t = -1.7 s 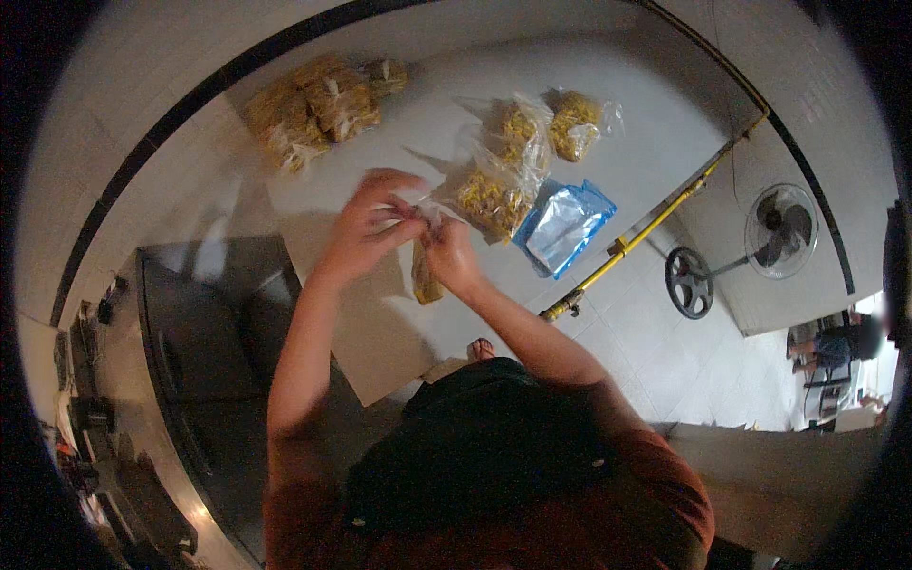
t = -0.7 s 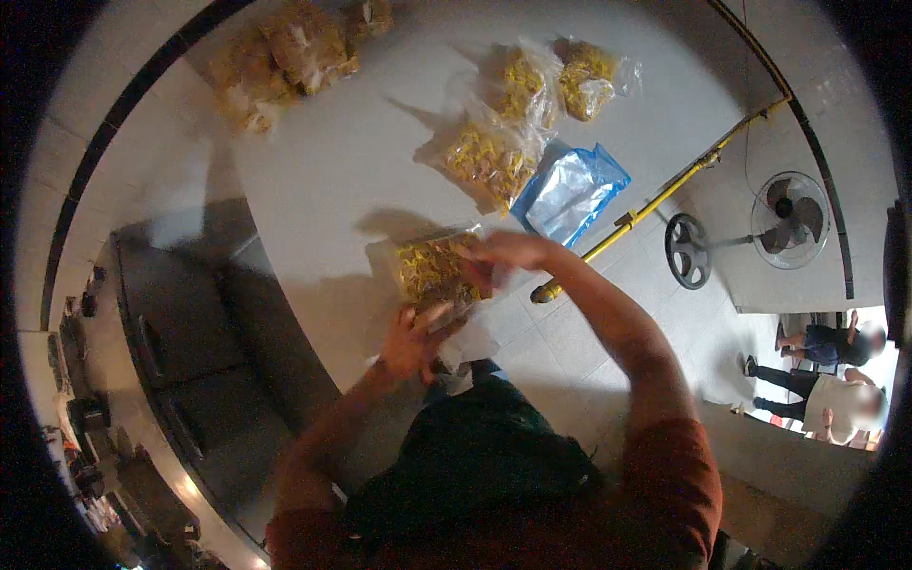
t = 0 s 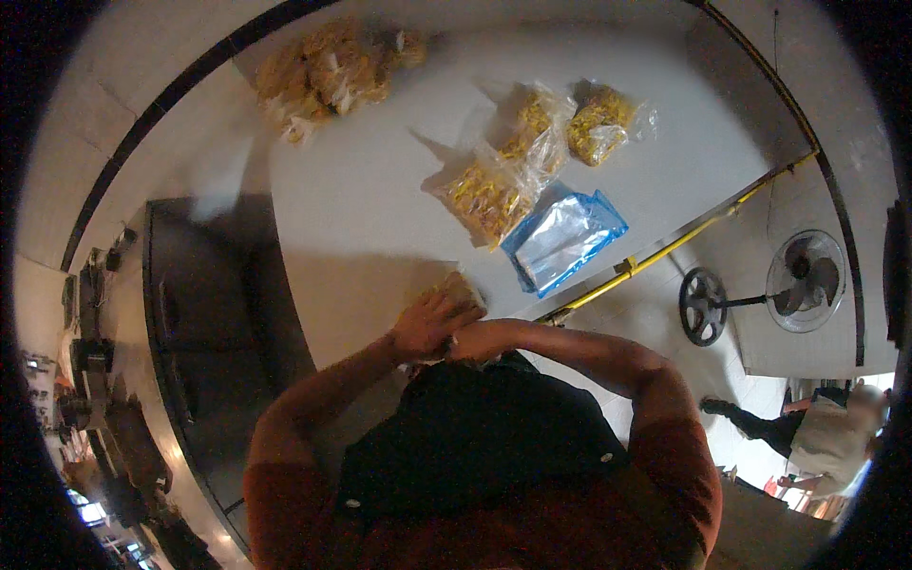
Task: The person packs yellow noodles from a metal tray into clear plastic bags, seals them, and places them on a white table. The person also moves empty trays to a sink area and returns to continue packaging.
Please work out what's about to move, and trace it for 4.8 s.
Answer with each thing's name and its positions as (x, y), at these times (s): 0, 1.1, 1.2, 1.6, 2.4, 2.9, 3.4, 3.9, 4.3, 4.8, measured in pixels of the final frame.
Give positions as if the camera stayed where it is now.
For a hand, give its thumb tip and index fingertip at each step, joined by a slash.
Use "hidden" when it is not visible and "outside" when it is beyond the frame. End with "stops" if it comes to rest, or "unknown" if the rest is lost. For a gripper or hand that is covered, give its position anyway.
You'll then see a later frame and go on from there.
clear bag of yellow noodles: (449, 301) (412, 301) (397, 305) (407, 313) (415, 280) (430, 300) (471, 285) (537, 385) (408, 322) (393, 342)
left hand: (456, 342)/(477, 310) (423, 349)/(442, 331) (409, 352)/(429, 337) (393, 380)/(429, 356) (425, 324)/(441, 318) (438, 302)/(447, 285) (486, 232)/(510, 226) (537, 294)/(565, 289) (399, 336)/(406, 326) (380, 330)/(381, 319)
right hand: (446, 358)/(445, 355) (393, 314)/(379, 309) (389, 325)/(374, 322) (414, 357)/(403, 352) (418, 334)/(419, 330) (430, 325)/(424, 319) (513, 265)/(499, 261) (510, 243)/(478, 233) (415, 294)/(398, 295) (390, 320)/(393, 314)

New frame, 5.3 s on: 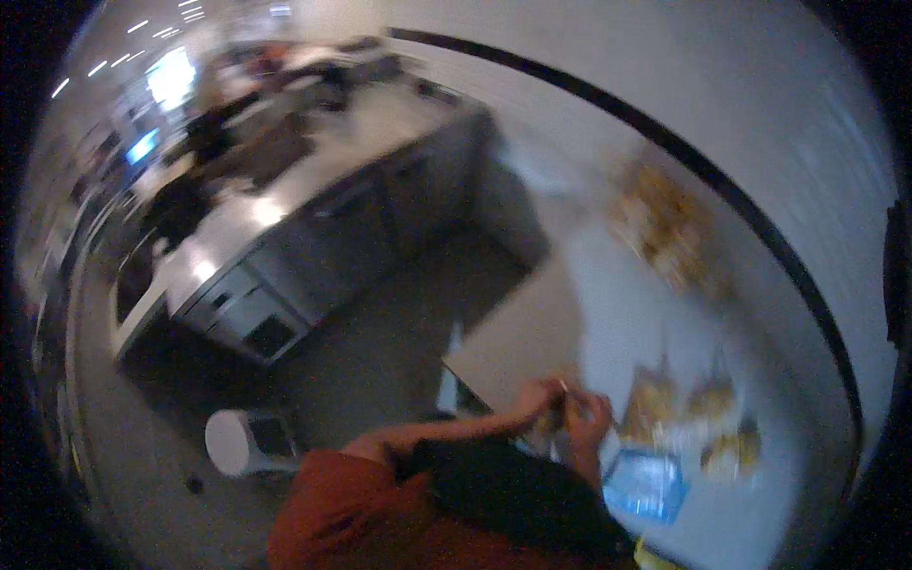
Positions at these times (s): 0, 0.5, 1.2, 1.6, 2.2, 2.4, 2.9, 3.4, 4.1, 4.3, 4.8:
clear bag of yellow noodles: (547, 423) (555, 402) (557, 402) (555, 401) (565, 403) (567, 401) (717, 262) (704, 239) (712, 242) stops
clear bag of yellow noodles: (648, 406) (648, 406) (648, 406) (648, 406) (648, 406) (648, 406) (648, 406) (648, 406) (649, 402) (650, 394) (617, 372)
left hand: (559, 385)/(564, 392) (554, 399)/(560, 400) (565, 392)/(569, 398) (567, 390)/(571, 390) (564, 392)/(577, 385) (583, 328)/(589, 319) (564, 321)/(566, 318) (565, 322)/(570, 318) (666, 386)/(677, 377) (662, 373)/(667, 368) (580, 388)/(618, 367)
right hand: (575, 398)/(582, 395) (556, 405)/(566, 403) (563, 406)/(571, 406) (565, 411)/(573, 409) (587, 396)/(602, 396) (575, 394)/(589, 391) (720, 281)/(720, 279) (708, 245)/(708, 253) (657, 427)/(660, 438) (652, 414)/(670, 414) (618, 372)/(619, 366)

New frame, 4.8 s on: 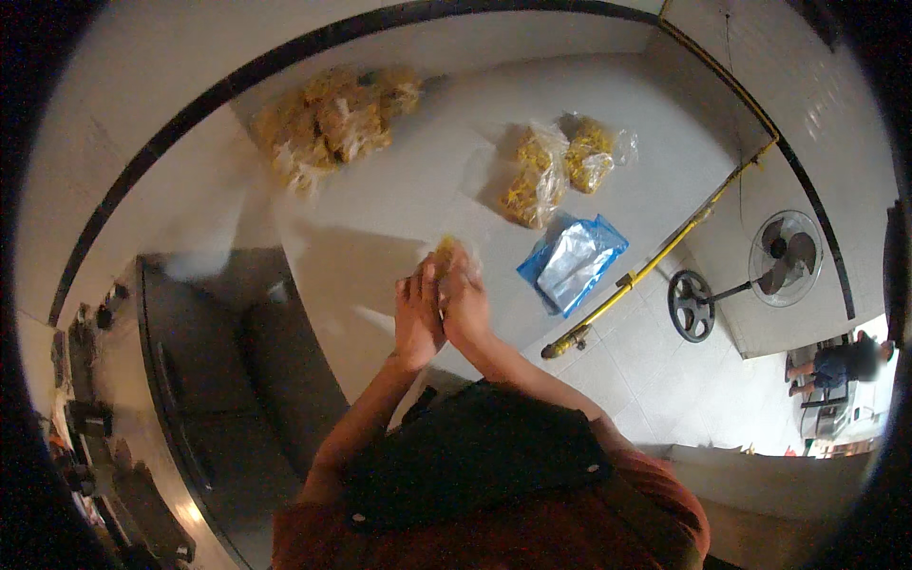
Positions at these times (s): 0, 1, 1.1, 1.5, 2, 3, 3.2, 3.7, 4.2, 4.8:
clear bag of yellow noodles: (450, 271) (470, 354) (468, 356) (466, 343) (473, 340) (468, 322) (476, 330) (521, 226) (460, 455) (420, 363)
left hand: (448, 311)/(446, 268) (454, 403)/(488, 357) (457, 408)/(492, 362) (483, 381)/(502, 350) (494, 393)/(497, 359) (477, 364)/(496, 340) (481, 352)/(493, 330) (487, 232)/(490, 231) (482, 389)/(515, 369) (414, 351)/(417, 342)
right hand: (451, 271)/(446, 263) (475, 409)/(458, 402) (470, 405)/(452, 399) (483, 384)/(474, 379) (474, 395)/(465, 389) (462, 364)/(464, 359) (477, 356)/(478, 351) (541, 252)/(521, 255) (445, 372)/(418, 359) (425, 338)/(417, 337)

